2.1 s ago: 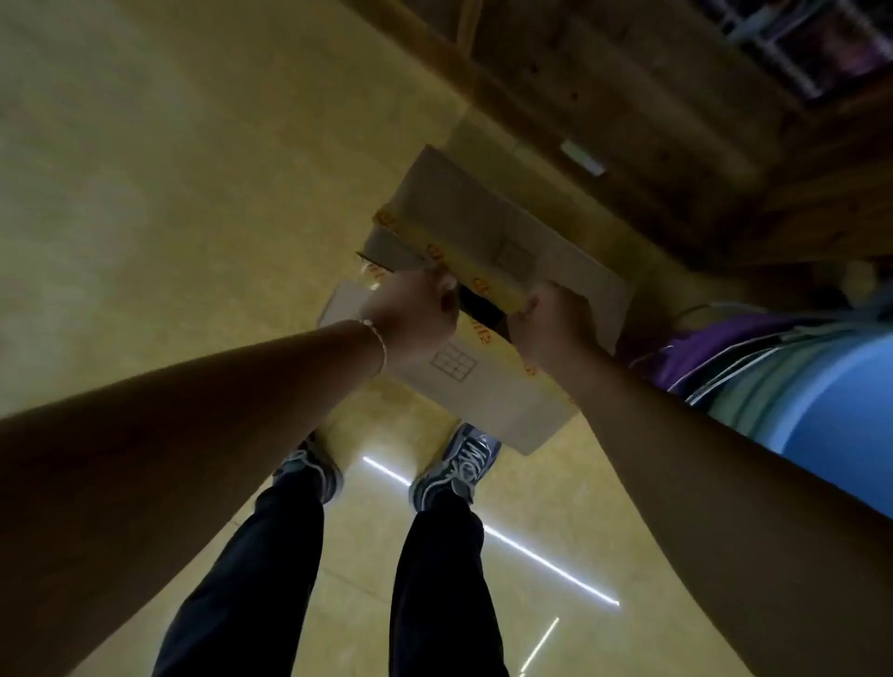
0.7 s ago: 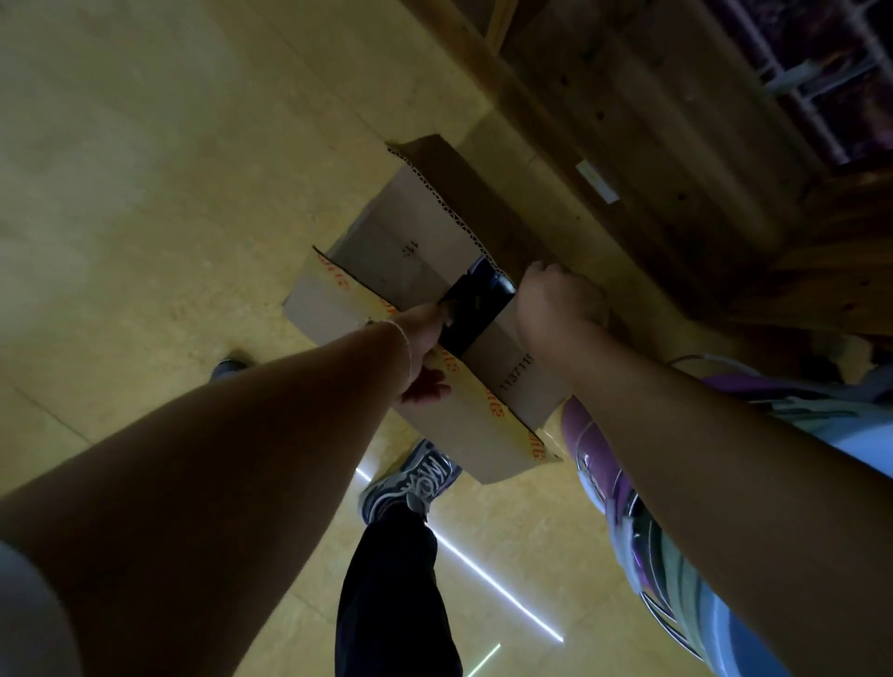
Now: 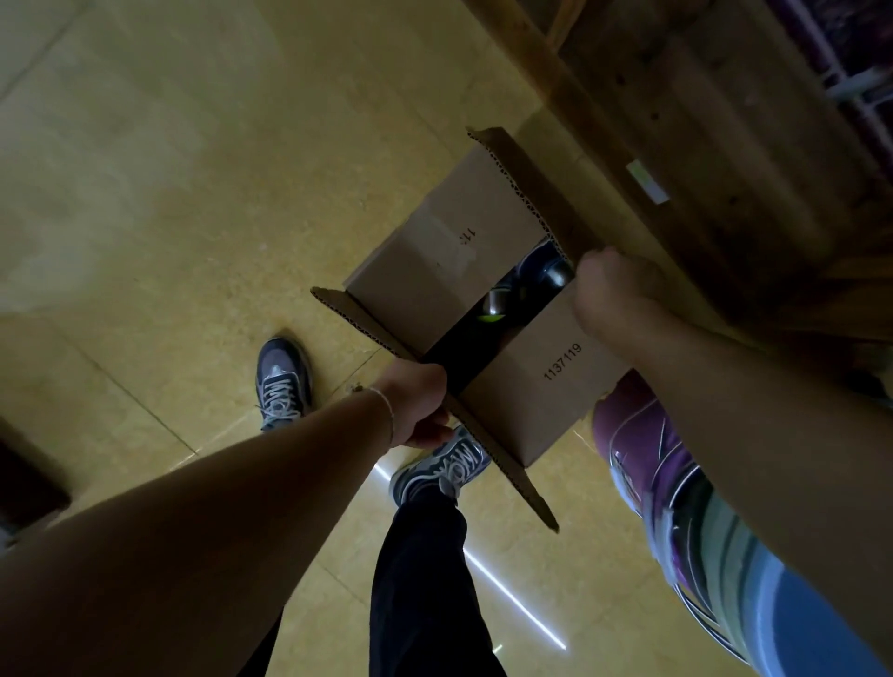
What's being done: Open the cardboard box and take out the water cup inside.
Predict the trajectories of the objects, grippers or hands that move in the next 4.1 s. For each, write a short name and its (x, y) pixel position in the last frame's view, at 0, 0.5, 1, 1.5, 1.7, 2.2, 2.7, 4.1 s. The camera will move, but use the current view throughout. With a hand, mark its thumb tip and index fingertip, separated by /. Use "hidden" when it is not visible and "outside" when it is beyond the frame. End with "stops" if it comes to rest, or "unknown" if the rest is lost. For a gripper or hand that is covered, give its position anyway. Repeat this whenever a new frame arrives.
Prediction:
brown cardboard box: (481, 321) (450, 331) hidden hidden hidden hidden hidden hidden
left hand: (435, 380)/(448, 401) (307, 375)/(323, 412) unknown
right hand: (596, 286)/(599, 272) (597, 258)/(609, 265) unknown

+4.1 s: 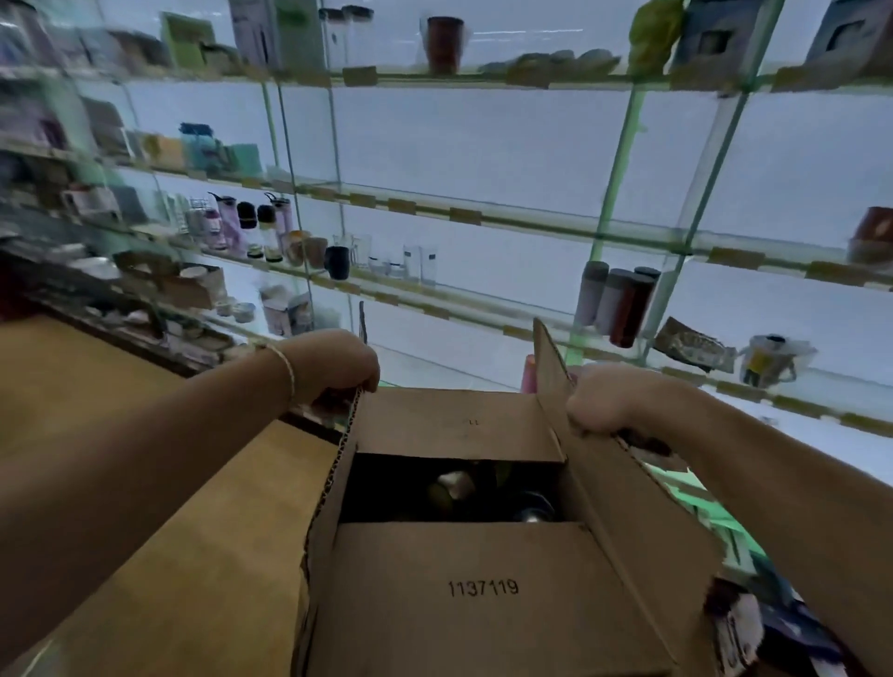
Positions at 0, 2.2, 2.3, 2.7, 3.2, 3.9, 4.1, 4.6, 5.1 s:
brown cardboard box: (467, 530) hidden (247, 314) (239, 374) (266, 454) (275, 472) (273, 468) (276, 478) (282, 491)
green-sleeved glass bottle with steel lid: hidden hidden hidden (229, 376) (261, 456) (266, 468) stops

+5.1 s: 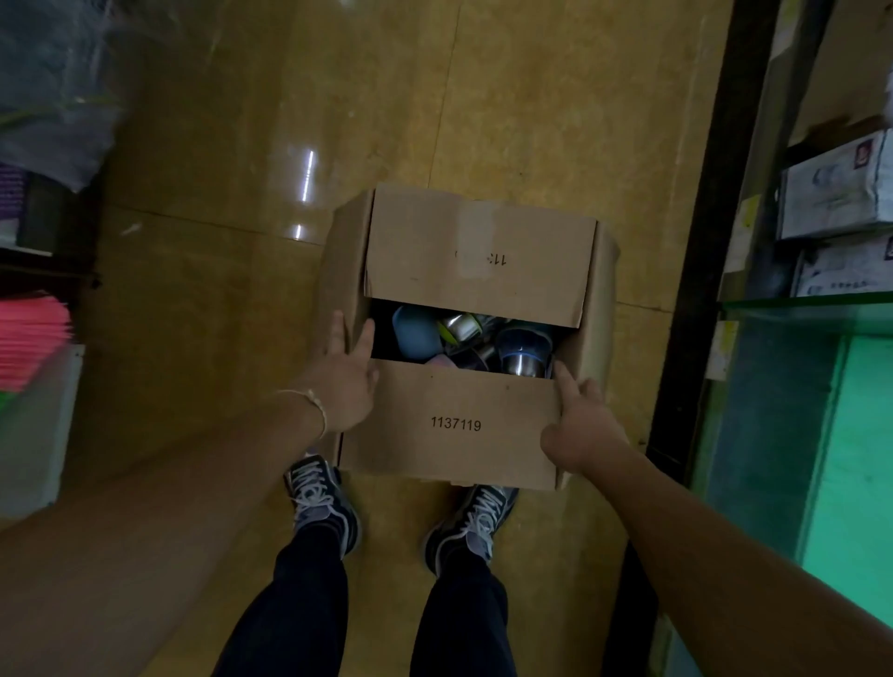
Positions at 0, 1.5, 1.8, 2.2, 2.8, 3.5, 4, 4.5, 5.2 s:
brown cardboard box: (467, 342) (464, 341) (464, 334) (468, 312) (467, 334) (468, 319) (463, 344) stops
green-sleeved glass bottle with steel lid: (472, 325) (472, 325) (472, 325) (472, 325) (472, 325) (472, 325) (472, 325) (472, 325) (477, 295)
left hand: (374, 366)/(367, 316) (411, 239)/(417, 173) (414, 246)/(416, 177) (405, 382)/(409, 351) (415, 504)/(423, 446) (408, 482)/(404, 483) (423, 402)/(417, 406) (435, 355)/(416, 333) unknown
right hand: (551, 433)/(559, 362) (495, 240)/(530, 189) (514, 235)/(530, 218) (477, 375)/(486, 380) (452, 495)/(452, 474) (436, 537)/(444, 475) (507, 443)/(504, 432) (526, 329)/(528, 256) (514, 311)/(476, 253)

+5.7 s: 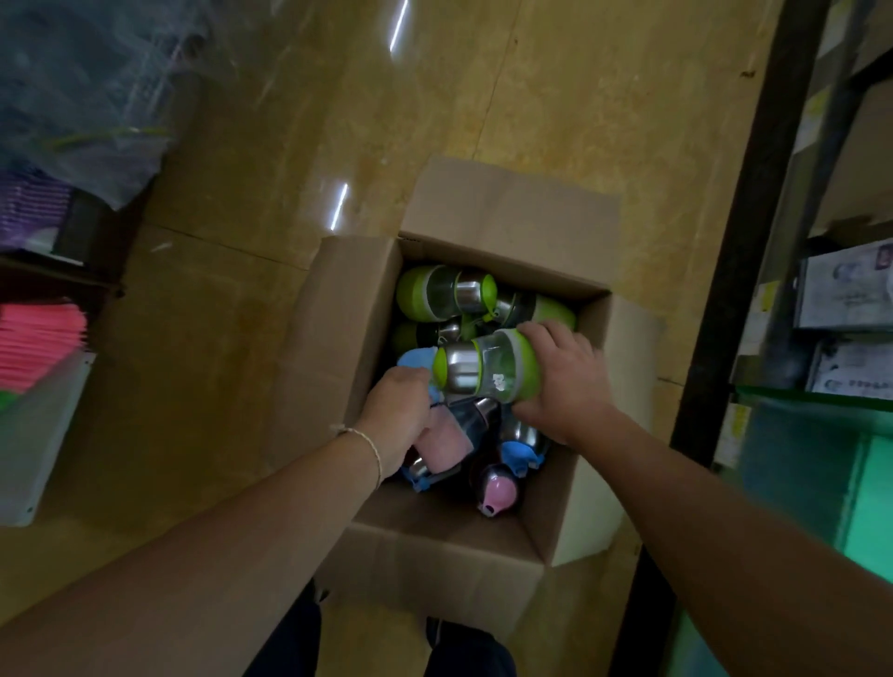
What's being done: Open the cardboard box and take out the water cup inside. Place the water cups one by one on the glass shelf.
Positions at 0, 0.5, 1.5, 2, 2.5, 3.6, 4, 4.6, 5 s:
green-sleeved glass bottle with steel lid: (491, 367) (661, 389) hidden hidden hidden hidden hidden hidden hidden
left hand: (422, 372)/(433, 386) (501, 303)/(531, 346) unknown
right hand: (513, 412)/(518, 329) (633, 485)/(725, 335) unknown

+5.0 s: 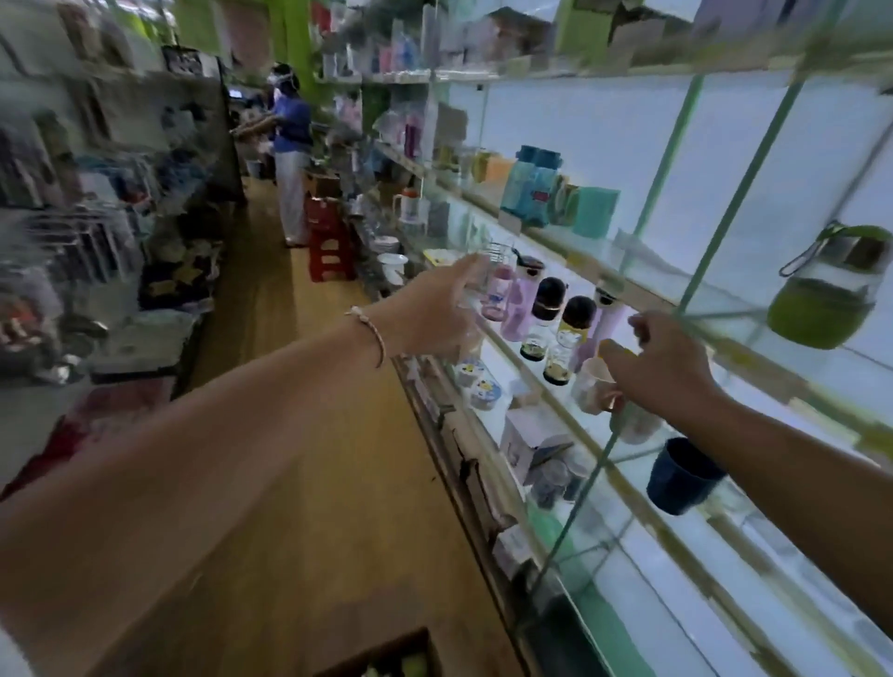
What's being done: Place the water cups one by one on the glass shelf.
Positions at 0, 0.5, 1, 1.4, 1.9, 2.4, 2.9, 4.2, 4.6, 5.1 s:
pink-sleeved glass bottle with steel lid: hidden outside outside outside outside outside outside (448, 613) (549, 529) (821, 442)
left hand: (466, 311)/(487, 258) (341, 480)/(336, 430) (343, 642)/(332, 600) outside outside outside outside (405, 636)/(415, 654) (502, 540)/(502, 562) (712, 437)/(712, 468)
right hand: (606, 339)/(626, 322) (464, 467)/(471, 448) (435, 633)/(438, 608) outside outside outside outside (431, 626)/(462, 586) (525, 535)/(563, 500) (780, 436)/(827, 427)

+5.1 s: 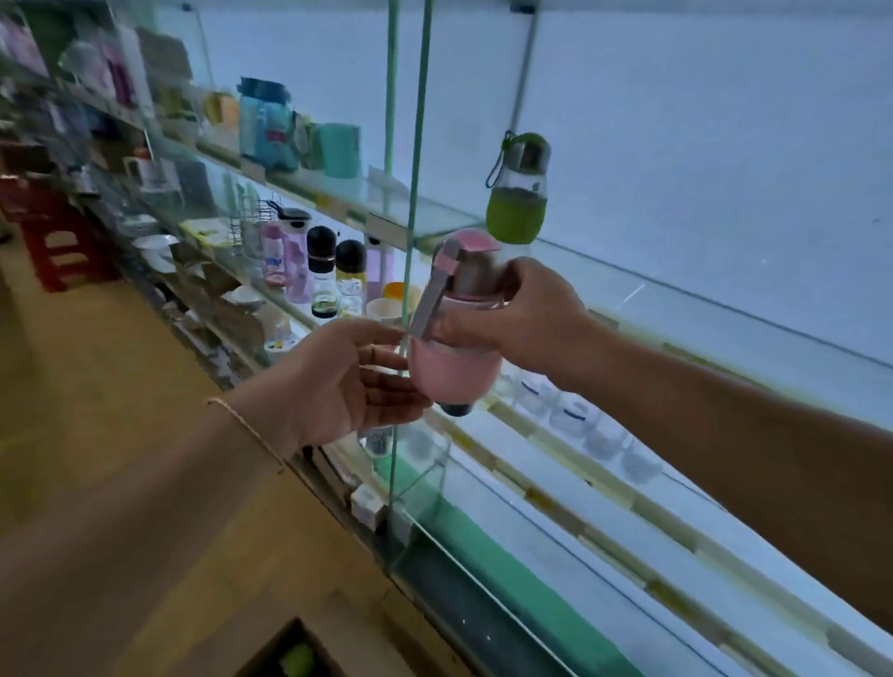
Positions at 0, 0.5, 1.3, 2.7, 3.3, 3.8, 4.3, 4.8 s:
pink-sleeved glass bottle with steel lid: (459, 318) (604, 233) (628, 200) (577, 214) hidden hidden hidden hidden
left hand: (403, 343)/(415, 369) (547, 253)/(540, 289) (579, 208)/(575, 247) (416, 238)/(439, 242) (213, 473)/(228, 480) outside outside outside
right hand: (433, 323)/(467, 305) (579, 223)/(591, 223) (607, 199)/(621, 192) (583, 167)/(608, 161) (339, 393)/(350, 376) (307, 608)/(309, 583) outside outside

